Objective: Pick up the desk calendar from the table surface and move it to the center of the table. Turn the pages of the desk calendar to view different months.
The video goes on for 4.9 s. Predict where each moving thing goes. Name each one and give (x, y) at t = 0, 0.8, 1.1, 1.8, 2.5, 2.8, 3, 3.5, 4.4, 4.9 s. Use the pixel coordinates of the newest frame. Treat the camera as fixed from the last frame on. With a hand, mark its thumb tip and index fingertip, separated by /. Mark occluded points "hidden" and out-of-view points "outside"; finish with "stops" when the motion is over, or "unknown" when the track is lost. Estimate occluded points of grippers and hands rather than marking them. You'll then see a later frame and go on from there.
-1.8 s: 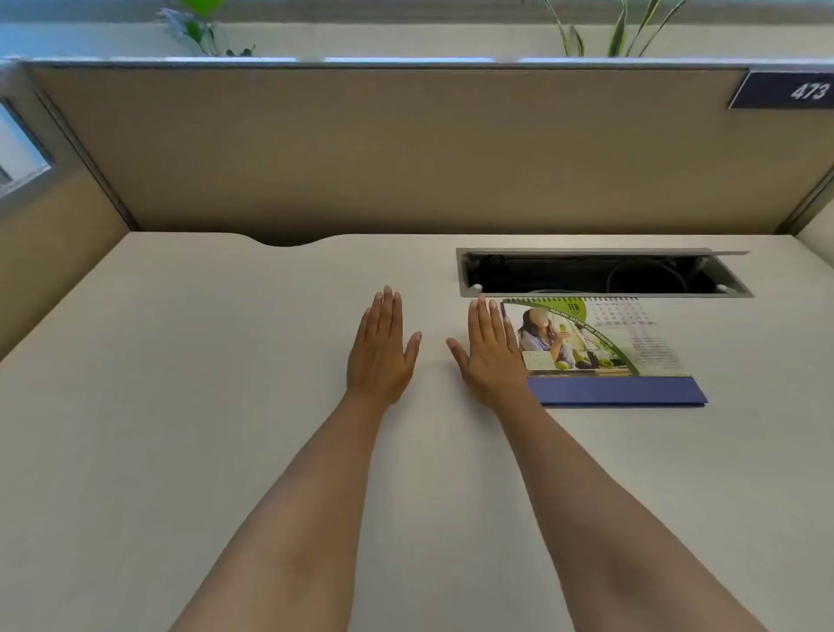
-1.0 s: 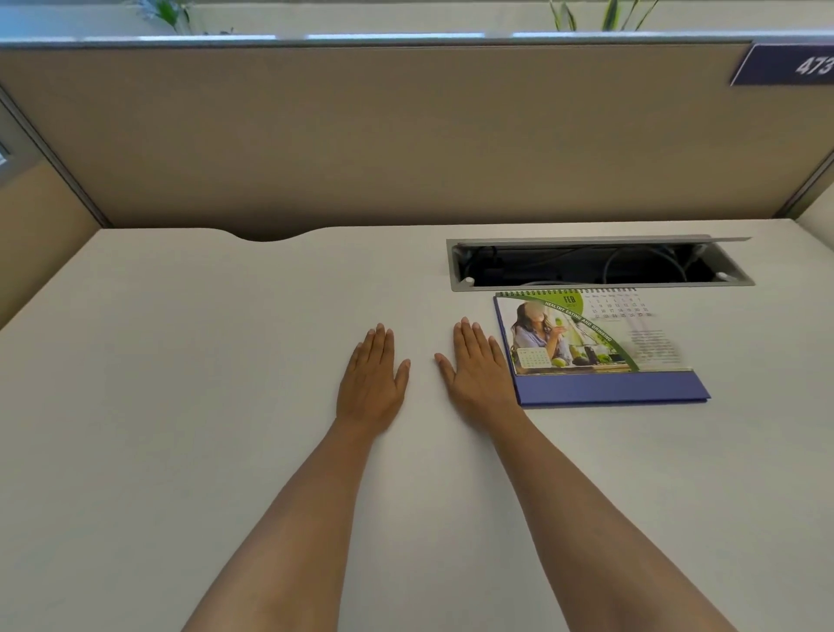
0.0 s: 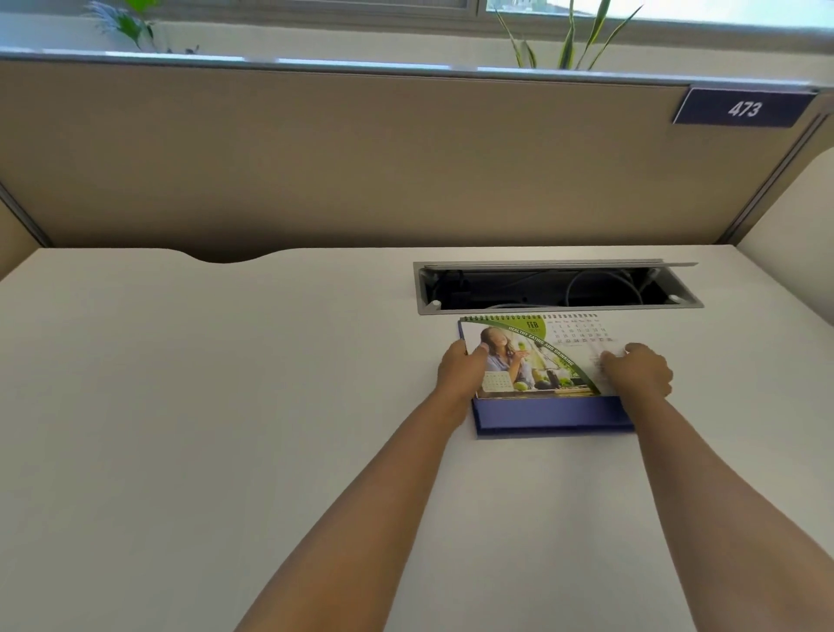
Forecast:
spiral-bound desk calendar: (547, 371) (483, 306) (459, 309) (430, 318) stops
left hand: (480, 348)/(483, 350) (371, 257)/(411, 264) (330, 230)/(390, 242) (309, 250)/(364, 254) (307, 259)/(315, 274) (313, 241)/(315, 224) (318, 249)/(323, 234) (315, 233)/(326, 246) (327, 254)/(324, 246) (326, 252)/(323, 250)
right hand: (608, 353)/(630, 354) (589, 265)/(552, 282) (591, 246)/(522, 270) (553, 261)/(493, 267) (550, 286)/(507, 298) (535, 330)/(535, 326) (511, 346)/(518, 338) (575, 311)/(503, 336) (497, 263)/(491, 249) (530, 318)/(550, 297)

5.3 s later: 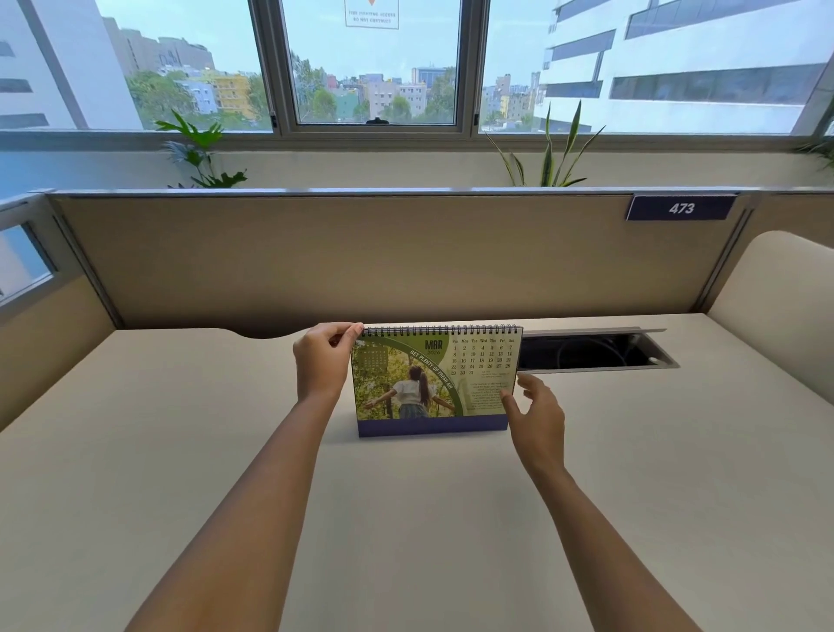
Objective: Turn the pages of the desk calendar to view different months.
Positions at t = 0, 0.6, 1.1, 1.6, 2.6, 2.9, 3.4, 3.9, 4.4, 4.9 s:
left hand: (358, 324)/(352, 323) (359, 323)/(353, 324) (359, 324)/(352, 323) (334, 309)/(353, 327) (360, 328)/(355, 326) (359, 329)/(354, 325) (361, 329)/(354, 324) (332, 311)/(357, 338) (351, 325)/(349, 325) (351, 322)/(351, 335)
right hand: (504, 390)/(515, 375) (508, 391)/(519, 386) (516, 395)/(524, 398) (572, 324)/(515, 327) (494, 333)/(496, 328) (516, 368)/(535, 356) (502, 398)/(517, 389) (554, 332)/(505, 328) (479, 340)/(475, 317) (487, 328)/(490, 324)

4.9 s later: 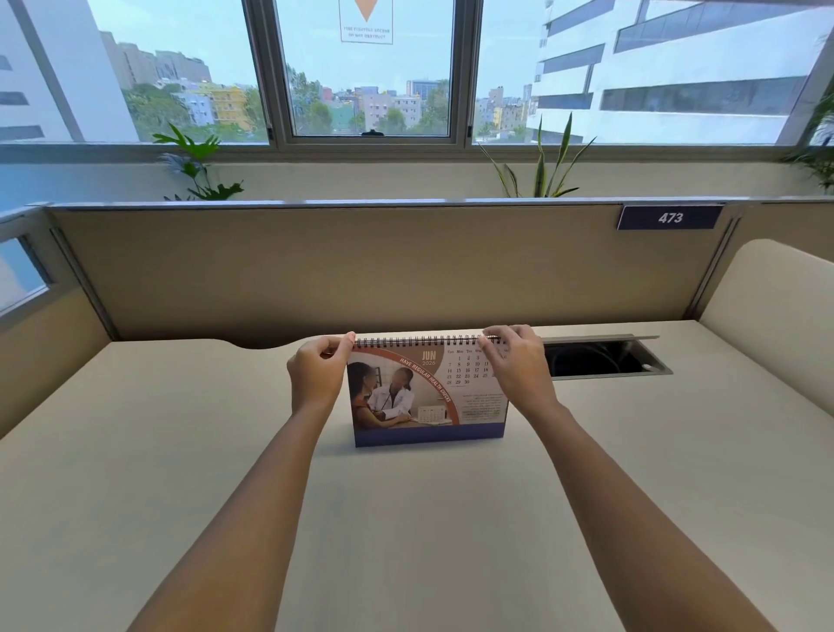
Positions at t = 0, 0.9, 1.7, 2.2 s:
right hand: (482, 337)/(485, 333) (494, 327)/(504, 347) (502, 347)/(514, 340) (508, 357)/(513, 343)

